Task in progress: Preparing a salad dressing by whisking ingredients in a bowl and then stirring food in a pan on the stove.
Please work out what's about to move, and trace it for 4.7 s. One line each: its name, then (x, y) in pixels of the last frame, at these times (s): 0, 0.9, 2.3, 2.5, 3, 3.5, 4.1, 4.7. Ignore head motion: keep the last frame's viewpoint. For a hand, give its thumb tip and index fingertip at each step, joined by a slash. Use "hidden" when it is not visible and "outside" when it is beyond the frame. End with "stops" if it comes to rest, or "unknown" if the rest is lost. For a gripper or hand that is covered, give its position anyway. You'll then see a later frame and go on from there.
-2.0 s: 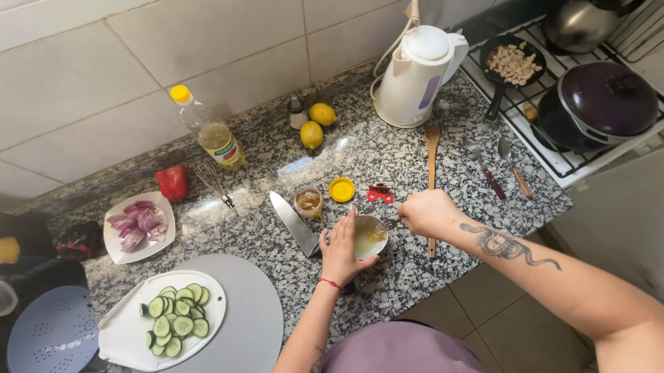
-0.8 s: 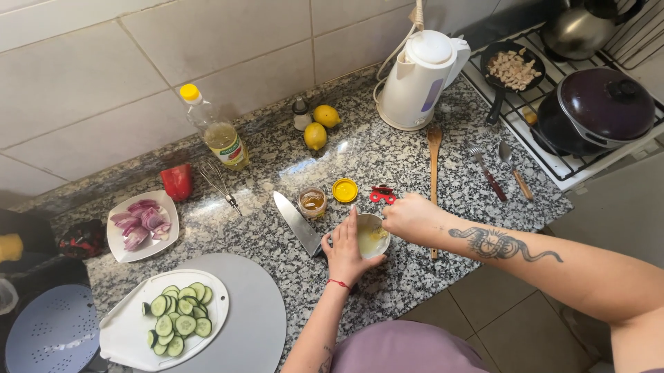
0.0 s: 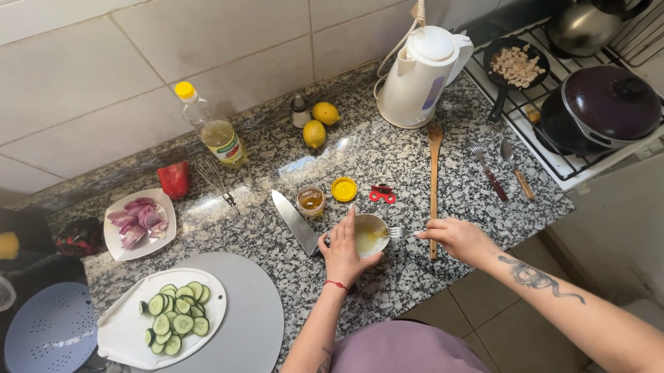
fork with dark wooden handle: (417, 234) (401, 231) (394, 227) (392, 219) (388, 218) (395, 211) (415, 227) (418, 243)
yellow jar lid: (343, 189) (343, 189) (343, 189) (343, 189) (343, 189) (343, 189) (343, 189) (348, 172)
left hand: (381, 258)/(351, 208) (381, 259)/(351, 209) (381, 258)/(353, 208) (382, 258)/(354, 208) (381, 257)/(353, 208) (387, 263)/(351, 207) (339, 218)/(320, 192) (353, 186)/(354, 163)
right hand: (436, 237)/(424, 239) (426, 240)/(417, 240) (417, 230)/(410, 229) (417, 228)/(407, 225) (405, 214)/(411, 219) (415, 218)/(408, 216) (432, 235)/(421, 229) (431, 256)/(420, 244)

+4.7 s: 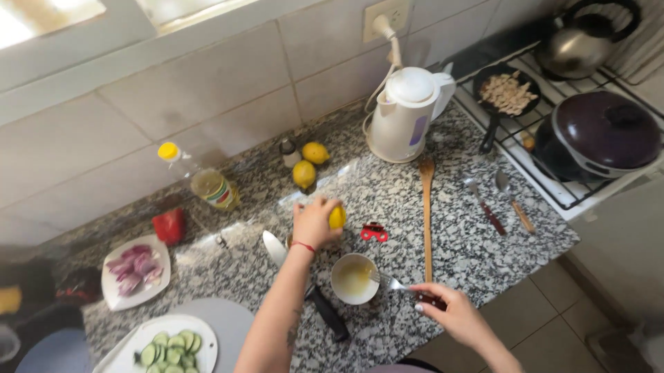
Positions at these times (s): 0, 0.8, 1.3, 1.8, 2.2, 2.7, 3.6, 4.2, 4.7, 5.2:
fork with dark wooden handle: (407, 290) (393, 284) (399, 281) (405, 286) (384, 306) (285, 317) (248, 301) (326, 310) (319, 312) (320, 312)
yellow jar lid: (336, 216) (303, 240) (307, 233) (304, 232) (295, 231) stops
small metal whisk: (216, 236) (216, 236) (216, 236) (216, 236) (216, 236) (216, 236) (309, 257) (367, 299) (371, 295) (364, 299)
left hand: (341, 230)/(341, 206) (314, 261)/(303, 220) (316, 242)/(309, 217) (322, 248)/(309, 204) (371, 314)/(381, 316) (283, 313)/(289, 303) (247, 315)/(256, 307) (325, 324)/(322, 313) (316, 328)/(314, 319) (319, 327)/(315, 316)
right hand: (421, 305)/(409, 291) (405, 302)/(394, 284) (411, 299)/(402, 279) (418, 302)/(405, 287) (385, 321)/(384, 306) (294, 336)/(285, 312) (328, 272)/(321, 257) (386, 317)/(380, 298) (387, 307)/(382, 291) (380, 312)/(375, 296)

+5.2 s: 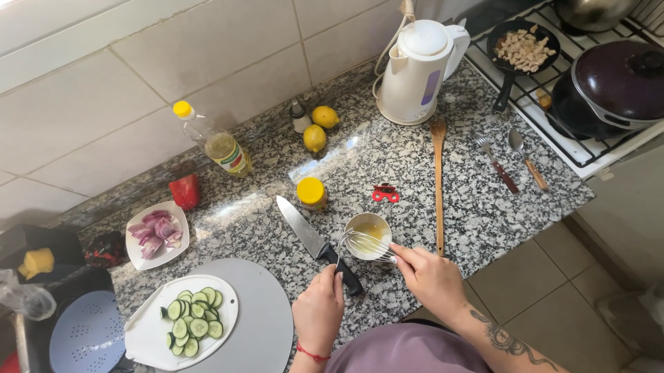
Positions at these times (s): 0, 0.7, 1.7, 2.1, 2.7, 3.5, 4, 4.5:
small metal whisk: (381, 250) (382, 245) (379, 253) (379, 253) (387, 243) (392, 234) (391, 240) (394, 235)
right hand: (397, 260)/(392, 246) (396, 260)/(392, 243) (393, 267)/(390, 250) (393, 266)/(390, 251) (398, 257)/(396, 241) (406, 251)/(404, 234) (404, 260)/(399, 240) (410, 255)/(404, 236)

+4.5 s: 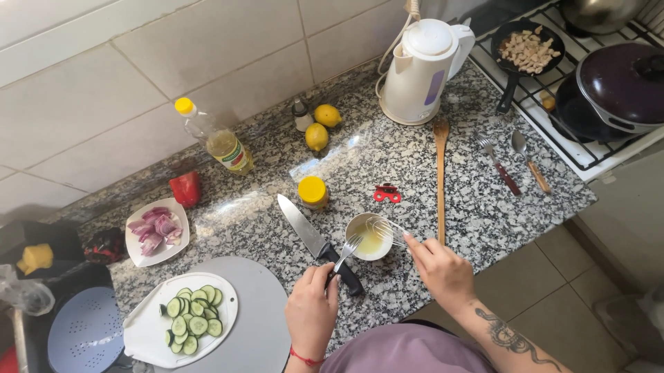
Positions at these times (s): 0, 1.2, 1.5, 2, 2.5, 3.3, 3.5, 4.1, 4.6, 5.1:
fork with dark wooden handle: (337, 267) (324, 256) (306, 182) (324, 168) (324, 159) (303, 193) (302, 195) (298, 199) stops
small metal whisk: (396, 234) (396, 229) (393, 234) (392, 234) (392, 235) (395, 234) (404, 231) (384, 236) (379, 233) (388, 235)
left hand: (335, 278)/(332, 267) (320, 265)/(329, 270) (316, 196)/(309, 201) (327, 172)/(326, 177) (333, 159)/(320, 164) (305, 197)/(301, 191) (321, 205)/(299, 184) (384, 259)/(357, 211) (384, 258)/(358, 212) (381, 254)/(356, 208)
right hand: (412, 255)/(406, 235) (417, 251)/(408, 234) (412, 255)/(406, 238) (412, 253)/(404, 233) (412, 254)/(404, 233) (417, 252)/(409, 235) (426, 247)/(418, 229) (395, 233)/(397, 238) (387, 237)/(386, 239) (404, 236)/(401, 236)

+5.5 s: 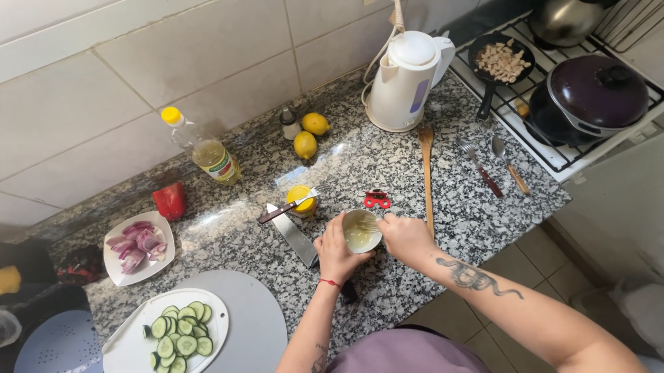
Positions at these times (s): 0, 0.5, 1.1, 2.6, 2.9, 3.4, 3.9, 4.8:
right hand: (388, 233)/(384, 228) (391, 236)/(388, 237) (390, 236)/(386, 236) (384, 232)/(381, 232) (382, 239)/(379, 241) (389, 236)/(386, 236) (388, 240)/(384, 240) (393, 237)/(389, 241)

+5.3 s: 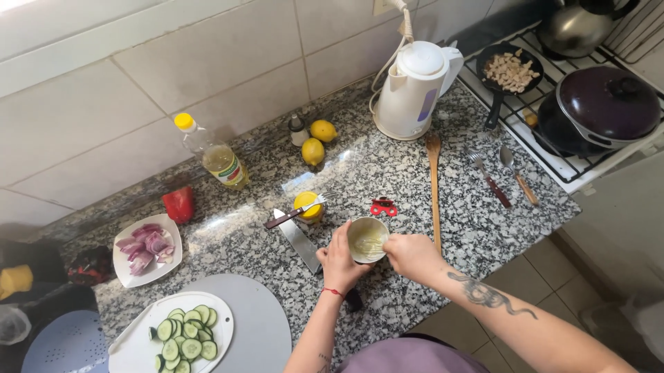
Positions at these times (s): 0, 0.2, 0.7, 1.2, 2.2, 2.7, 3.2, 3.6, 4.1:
left hand: (371, 265)/(349, 221) (373, 266)/(351, 222) (371, 266)/(350, 223) (372, 266)/(350, 222) (373, 265)/(349, 223) (372, 271)/(363, 215) (384, 261)/(346, 221) stops
right hand: (390, 253)/(390, 254) (388, 246)/(385, 248) (395, 241)/(391, 242) (399, 240)/(397, 244) (387, 248)/(384, 249) (396, 253)/(394, 252) (388, 240)/(390, 242) (387, 250)/(388, 248) (382, 243)/(385, 242)

